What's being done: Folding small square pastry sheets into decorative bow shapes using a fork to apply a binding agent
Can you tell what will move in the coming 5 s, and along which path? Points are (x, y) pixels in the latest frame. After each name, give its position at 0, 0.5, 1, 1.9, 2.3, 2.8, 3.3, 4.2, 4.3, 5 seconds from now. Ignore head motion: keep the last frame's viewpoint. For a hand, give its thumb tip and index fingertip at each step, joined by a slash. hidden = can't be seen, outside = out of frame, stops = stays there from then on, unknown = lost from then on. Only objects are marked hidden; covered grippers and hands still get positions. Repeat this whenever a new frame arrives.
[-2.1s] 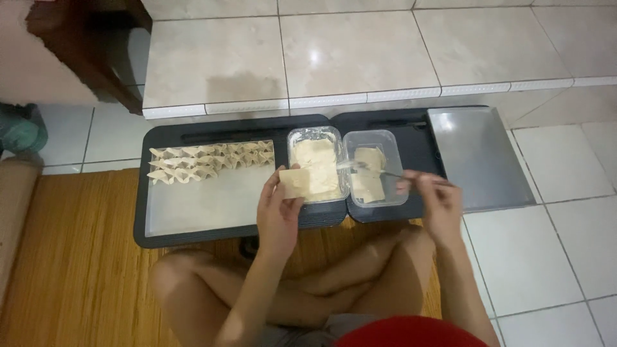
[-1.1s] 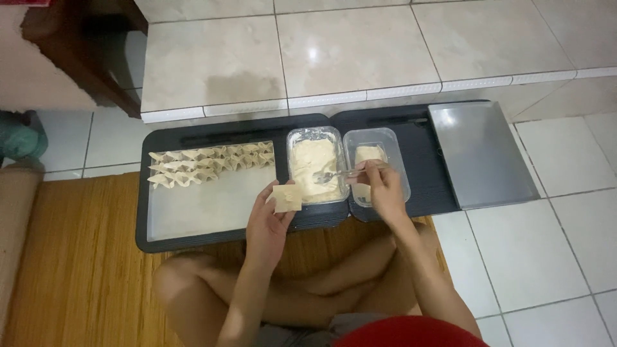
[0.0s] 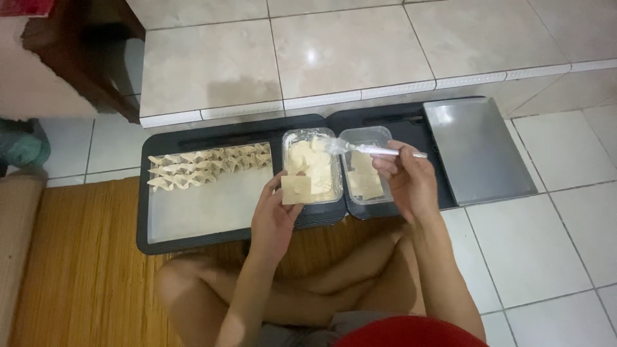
metal fork: (370, 149) (358, 188) (354, 188) (389, 172) (379, 187) (383, 182) (384, 172) (355, 190) (360, 188) (372, 168)
square pastry sheet: (296, 190) (301, 189) (307, 192) (322, 180) (315, 184) (306, 179) (297, 175) (284, 176) (287, 176) (310, 175)
left hand: (279, 189)/(284, 173) (284, 190)/(286, 170) (293, 192)/(293, 175) (305, 191)/(304, 176) (297, 192)/(294, 179) (288, 187)/(289, 176) (282, 184)/(283, 171) (273, 192)/(263, 178) (274, 191)/(263, 176) (293, 192)/(294, 177)
right hand: (404, 152)/(389, 146) (394, 195)/(385, 198) (394, 185)/(387, 188) (427, 168)/(415, 173) (422, 186)/(410, 189) (425, 182)/(413, 184) (431, 173)/(418, 175) (400, 190)/(388, 192) (404, 188)/(393, 190) (416, 175)/(404, 175)

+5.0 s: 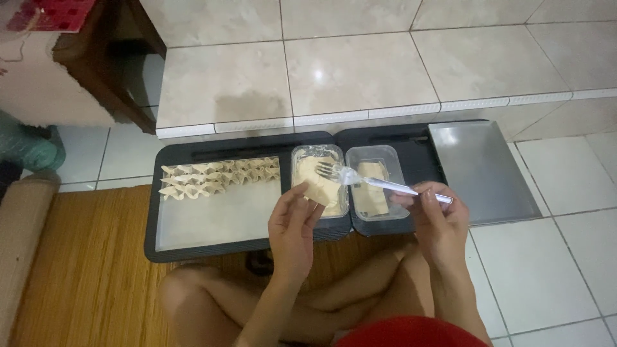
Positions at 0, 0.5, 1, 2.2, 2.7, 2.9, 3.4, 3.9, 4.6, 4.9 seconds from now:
metal fork: (381, 183) (382, 205) (395, 195) (338, 195) stops
square pastry sheet: (320, 188) (300, 185) (287, 185) (319, 211) (322, 231) (321, 237) (323, 238) (323, 234) stops
left hand: (303, 204)/(304, 189) (290, 200)/(283, 185) (282, 205)/(272, 191) (313, 233)/(304, 221) (324, 243)/(294, 212) (322, 245)/(292, 216) (321, 242)/(292, 220) (324, 238)/(296, 213) (324, 239)/(293, 215) (319, 236)/(294, 209)
right hand: (423, 191)/(411, 191) (429, 211)/(416, 209) (437, 207)/(427, 203) (333, 207)/(330, 215) (335, 220)/(325, 216) (335, 228)/(325, 223) (330, 240)/(331, 220) (331, 231)/(333, 221) (332, 230)/(335, 222) (330, 234)/(332, 230)

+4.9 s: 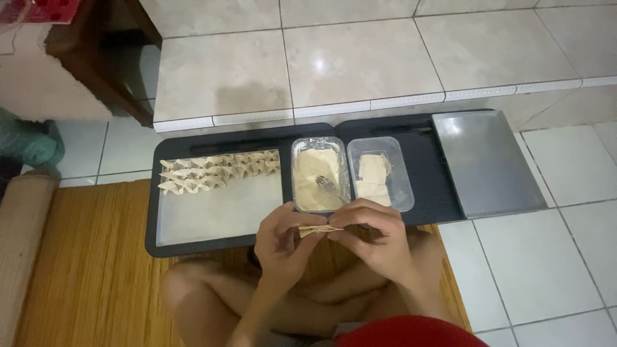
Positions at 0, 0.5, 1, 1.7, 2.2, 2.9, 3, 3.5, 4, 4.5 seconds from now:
square pastry sheet: (317, 229) (315, 215) (314, 208) (318, 209) (322, 209) (328, 214) (329, 215) (332, 215) (328, 209) (329, 211)
left hand: (317, 232)/(291, 205) (314, 218)/(291, 201) (316, 214)/(310, 207) (307, 209)/(306, 201) (307, 205)/(312, 196) (313, 210)/(316, 201) (313, 211)/(316, 201) (316, 231)/(327, 211) (324, 218)/(315, 199) (326, 218)/(317, 201)
right hand: (328, 231)/(330, 227) (322, 226)/(326, 224) (317, 223)/(322, 220) (331, 216)/(333, 203) (338, 207)/(340, 201) (321, 236)/(330, 208) (322, 235)/(334, 211) (334, 218)/(345, 197) (335, 219)/(345, 192) (337, 216)/(340, 209)

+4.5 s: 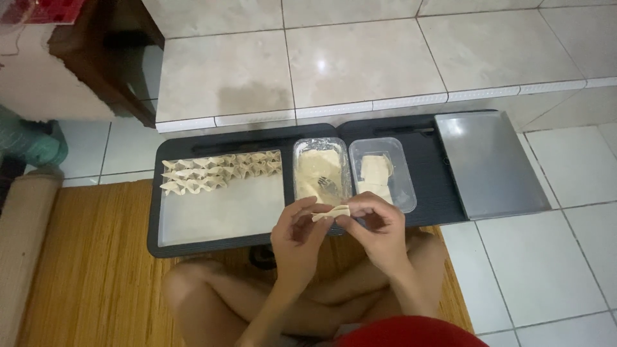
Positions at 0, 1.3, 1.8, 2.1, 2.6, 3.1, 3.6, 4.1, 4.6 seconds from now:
square pastry sheet: (331, 212) (328, 231) (329, 240) (332, 241) (334, 236) (336, 237) (339, 236) (341, 234) (344, 230)
left hand: (328, 219)/(319, 202) (329, 232)/(325, 222) (328, 236)/(328, 230) (332, 239)/(332, 231) (331, 234)/(332, 226) (332, 235)/(332, 227) (334, 238)/(326, 222) (334, 235)/(334, 225) (337, 238)/(332, 221)
right hand: (339, 217)/(342, 210) (349, 228)/(351, 213) (353, 239)/(342, 238) (345, 242)/(344, 242) (349, 236)/(349, 232) (342, 239)/(346, 234) (343, 235)/(346, 234) (345, 238)/(346, 231) (345, 232)/(348, 227)

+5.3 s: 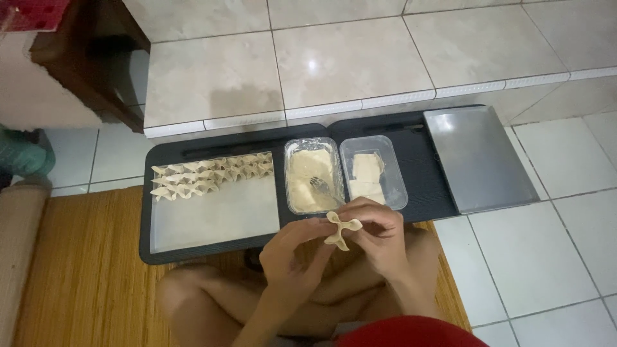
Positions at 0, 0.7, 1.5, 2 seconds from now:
square pastry sheet: (341, 228) (343, 244) (326, 230) (321, 235)
left hand: (332, 237)/(332, 230) (339, 244)/(330, 237) (324, 237)/(312, 233) (316, 244)/(298, 230)
right hand: (341, 225)/(338, 220) (345, 237)/(340, 234) (340, 230)/(338, 214) (335, 237)/(333, 232)

